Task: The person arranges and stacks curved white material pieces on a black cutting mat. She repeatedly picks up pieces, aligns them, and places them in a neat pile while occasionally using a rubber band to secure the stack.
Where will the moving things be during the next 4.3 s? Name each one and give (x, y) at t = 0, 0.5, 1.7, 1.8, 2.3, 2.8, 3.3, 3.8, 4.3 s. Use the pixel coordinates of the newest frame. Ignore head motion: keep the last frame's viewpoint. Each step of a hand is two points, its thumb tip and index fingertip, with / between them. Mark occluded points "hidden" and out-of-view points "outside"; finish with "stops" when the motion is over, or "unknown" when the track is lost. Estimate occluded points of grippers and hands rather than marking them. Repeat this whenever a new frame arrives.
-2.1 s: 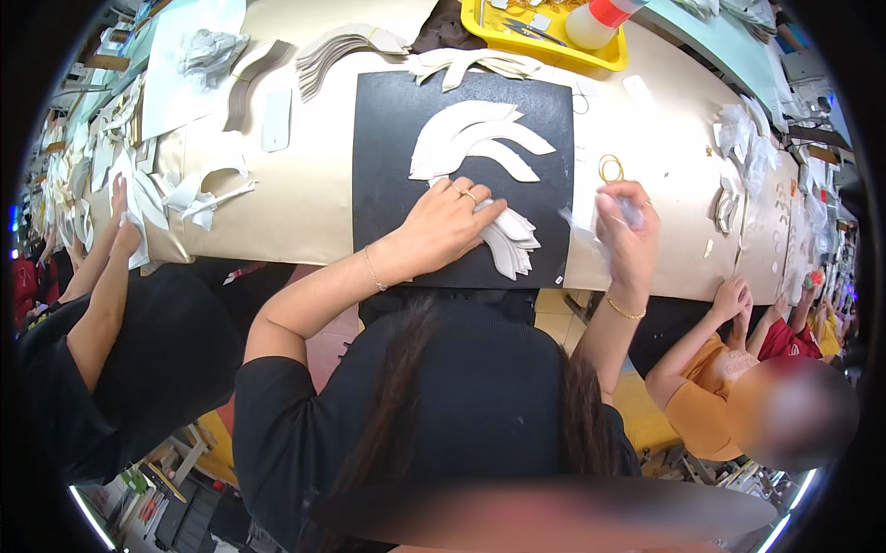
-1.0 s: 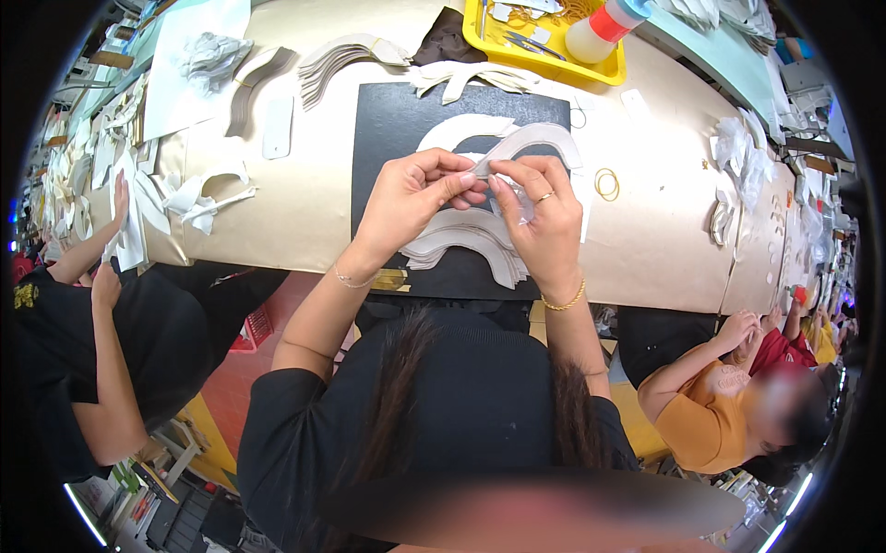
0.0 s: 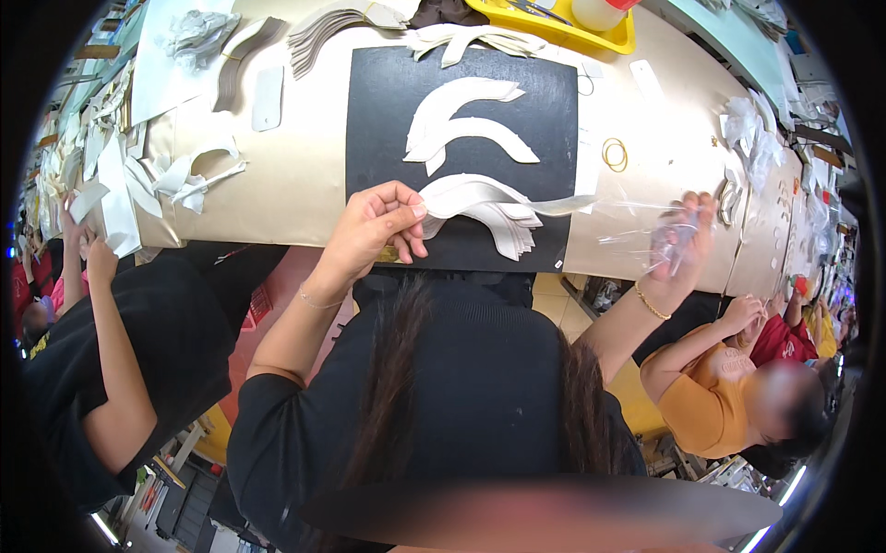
curved white piece: (496, 192) (468, 183) hidden hidden hidden hidden hidden hidden hidden
curved white piece: (478, 129) (474, 128) (489, 129) (520, 153) (471, 187) (470, 185) (470, 185) hidden hidden
curved white piece: (446, 98) (446, 98) (446, 98) (446, 98) (446, 98) (442, 98) (491, 89) (495, 134) (505, 171)
bunch of clear plastic film: (670, 241) (661, 234) (552, 186) (556, 197) (699, 253) (661, 228) (568, 179) (544, 178) (588, 204)
left hand: (421, 202)/(420, 210) (416, 165)/(398, 150) (479, 167)/(487, 162) (469, 169)/(472, 164) (411, 207)/(409, 216) (438, 150)/(408, 125) (452, 122)/(447, 125) (484, 155)/(489, 151) (455, 180)/(457, 186)
right hand: (714, 208)/(704, 202) (703, 192)/(695, 195) (503, 161)/(505, 156) (565, 145)/(551, 152) (743, 242)/(736, 234) (694, 181)/(691, 184) (528, 147)/(530, 138) (486, 173)/(504, 141) (631, 150)/(611, 148)

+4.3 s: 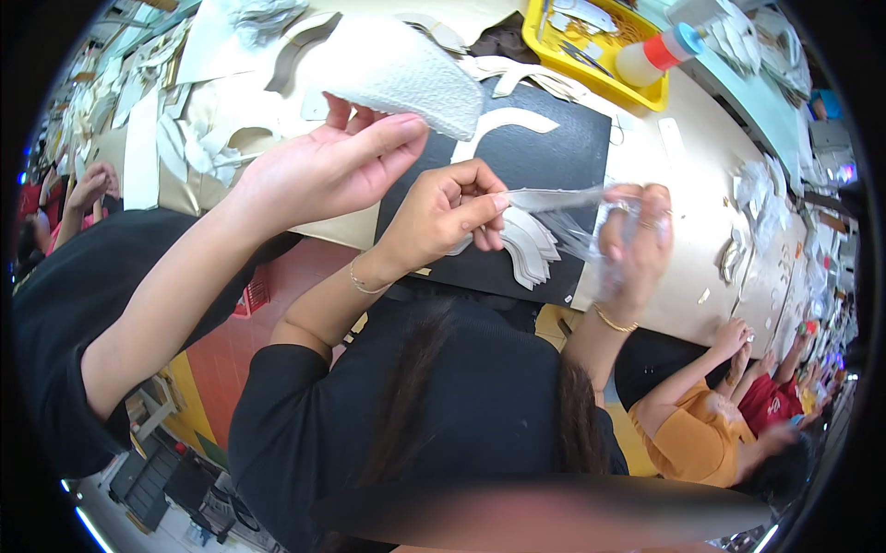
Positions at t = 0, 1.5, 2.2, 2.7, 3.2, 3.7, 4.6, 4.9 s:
curved white piece: (551, 199) (509, 212) hidden hidden hidden hidden hidden hidden
curved white piece: (498, 118) (557, 144) (551, 156) (535, 144) (597, 191) (553, 165) (544, 214) (547, 212)
bunch of clear plastic film: (612, 242) (607, 226) (581, 211) (569, 210) (686, 272) (657, 281) (607, 252) (603, 275)
left hand: (501, 200)/(500, 207) (507, 154)/(504, 153) (525, 172)/(535, 174) (521, 183)/(527, 172) (510, 184)/(512, 188) (527, 194)/(533, 187) (524, 230)/(526, 226) (521, 221)/(533, 210)
right hand: (656, 198)/(639, 194) (605, 180)/(605, 174) (548, 190)/(552, 168) (544, 190)/(549, 174) (729, 246)/(723, 248) (626, 227)/(640, 214) (564, 219)/(558, 214) (554, 245)/(562, 230)

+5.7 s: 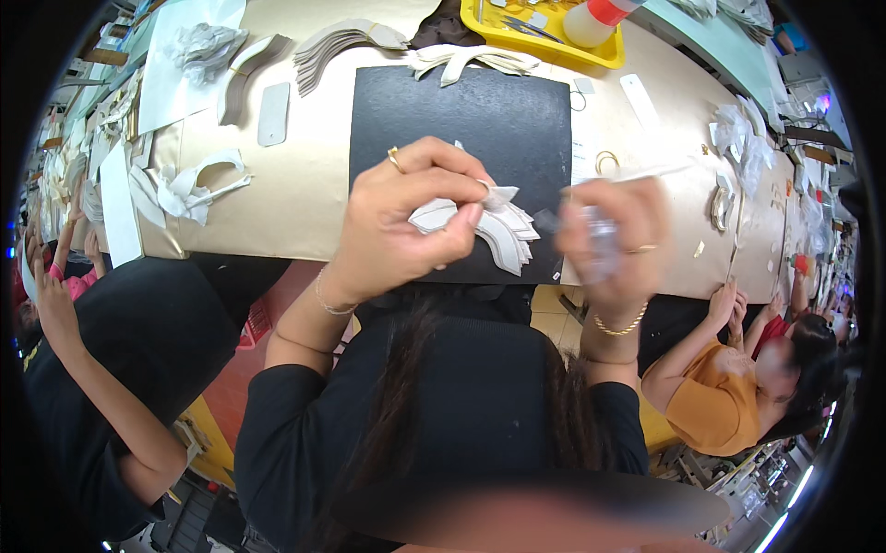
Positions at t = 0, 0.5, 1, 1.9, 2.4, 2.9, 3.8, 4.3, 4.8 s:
stack of curved white pieces: (487, 223) (487, 223) (487, 223) (487, 223) (487, 223) (487, 223) (487, 223) (487, 223) (446, 205)
curved white piece: (478, 180) (499, 165) (490, 196) (477, 200) (471, 202) hidden hidden hidden hidden
bunch of clear plastic film: (595, 238) (616, 216) (580, 230) (453, 254) (375, 300) (353, 326) hidden hidden hidden
left hand: (466, 214)/(479, 200) (430, 221)/(427, 198) (453, 206)/(441, 109) (401, 195)/(481, 175) (333, 245)/(377, 218) (329, 287)/(346, 264) (333, 181)/(339, 179) (328, 201)/(333, 203) (333, 237)/(328, 234)
right hand: (565, 204)/(578, 190) (584, 183)/(596, 159) (534, 225)/(540, 220) (492, 241)/(435, 231) (350, 304)/(309, 293) (328, 322)/(300, 286) (458, 259)/(472, 200) (560, 225)/(558, 205) (483, 233)/(485, 174)

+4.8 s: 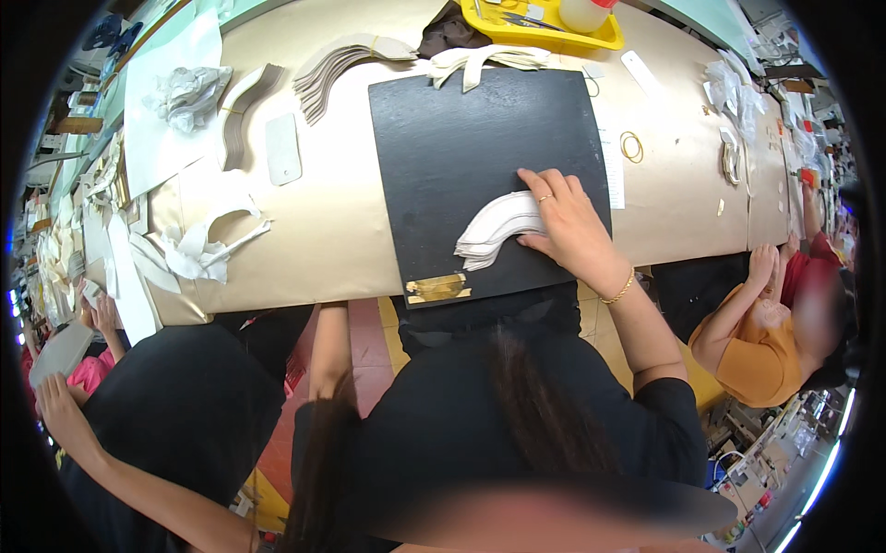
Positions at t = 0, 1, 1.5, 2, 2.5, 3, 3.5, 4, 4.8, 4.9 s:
stack of curved white pieces: (509, 214) (527, 211) (528, 211) (520, 221) (521, 213) (538, 213) (541, 213) (536, 212) stops
left hand: (357, 269)/(352, 268) (505, 238)/(512, 189) (510, 234)/(513, 185) (504, 198)/(498, 183) (514, 191)/(505, 172) (534, 218)/(534, 194) (543, 226)/(538, 186) (514, 231)/(526, 196) (505, 237)/(511, 190) (505, 236)/(509, 192)
right hand: (529, 236)/(523, 176) (542, 236)/(544, 180) (543, 235)/(544, 193) (547, 258)/(543, 227) (540, 235)/(542, 196) (573, 234)/(581, 184) (600, 219)/(602, 192) (551, 227)/(555, 193) (548, 240)/(560, 189) (554, 239)/(559, 192)

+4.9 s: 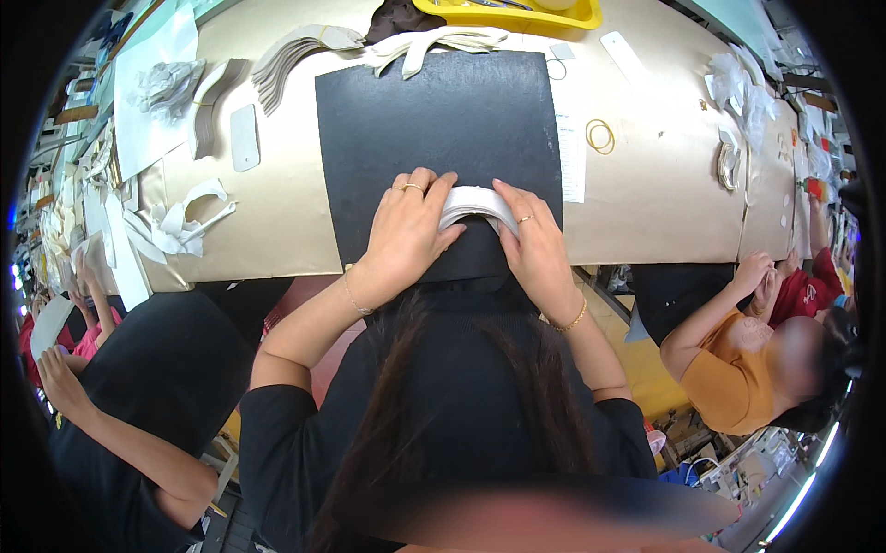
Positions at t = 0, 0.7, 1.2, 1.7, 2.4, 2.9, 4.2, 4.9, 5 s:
stack of curved white pieces: (473, 202) (473, 199) (461, 223) (465, 181) (451, 183) (426, 188) (346, 181) (233, 249) (234, 233)
grey rectangular tag: (245, 137) (245, 137) (245, 137) (245, 137) (245, 137) (245, 137) (245, 137) (225, 144) (267, 136)
left hand: (447, 223)/(451, 180) (441, 221)/(442, 186) (457, 257)/(451, 175) (478, 207)/(473, 114) (468, 204)/(436, 111) (449, 215)/(451, 156) (349, 187)/(370, 169) (231, 249)/(241, 225) (236, 239)/(244, 211)
right hand: (497, 230)/(502, 182) (500, 225)/(503, 180) (507, 205)/(489, 182) (499, 158)/(480, 123) (493, 173)/(478, 117) (445, 211)/(417, 161) (531, 75)/(531, 65) (250, 145)/(248, 135) (274, 139)/(269, 108)

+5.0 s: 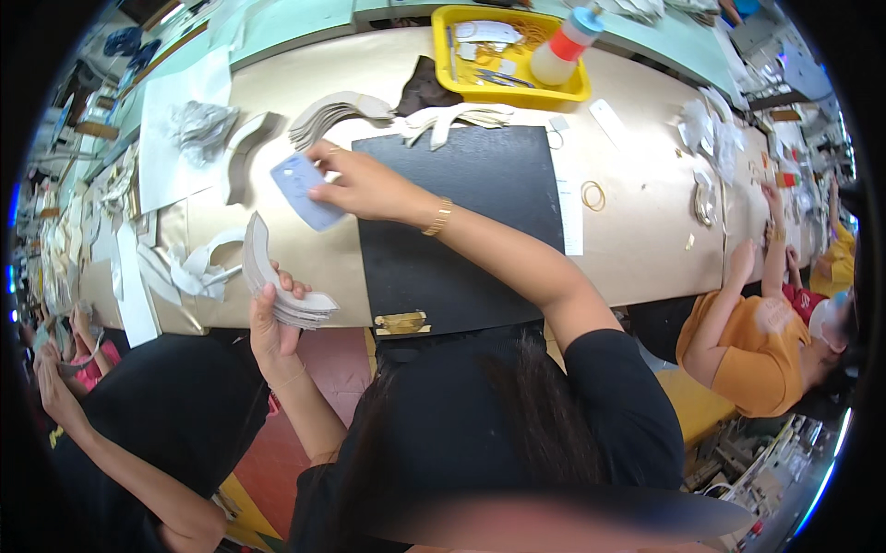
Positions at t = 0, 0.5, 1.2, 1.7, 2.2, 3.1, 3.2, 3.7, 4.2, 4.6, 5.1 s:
stack of curved white pieces: (269, 279) (446, 213) (439, 214) (438, 220) (404, 232) (428, 198) (438, 192) (435, 212) (449, 235) (479, 227) (498, 249)
grey rectangular tag: (307, 191) (555, 198) (469, 196) (468, 190) (466, 185) (451, 224) (459, 220) (450, 220) (463, 240) hidden hidden
yellow rubber band: (592, 195) (592, 195) (592, 195) (592, 195) (592, 195) (592, 195) (592, 195) (592, 195) (600, 184) (547, 218) (583, 224)
left hand: (272, 284)/(278, 260) (456, 223)/(468, 203) (454, 257)/(437, 170) (451, 264)/(410, 154) (413, 265)/(408, 152) (440, 241)/(380, 144) (439, 230)/(400, 164) (433, 218)/(440, 210) (442, 227)/(439, 223) (450, 215)/(488, 216) (479, 255)/(475, 233)
right hand: (315, 195)/(310, 164) (564, 210)/(556, 202) (496, 227)/(460, 233) (448, 282)/(445, 243) (473, 209)/(469, 196) (426, 277)/(440, 193) (429, 267)/(446, 190) (551, 202)/(551, 194) (607, 168)/(606, 172) (546, 217)/(554, 202) (547, 281)/(568, 166)

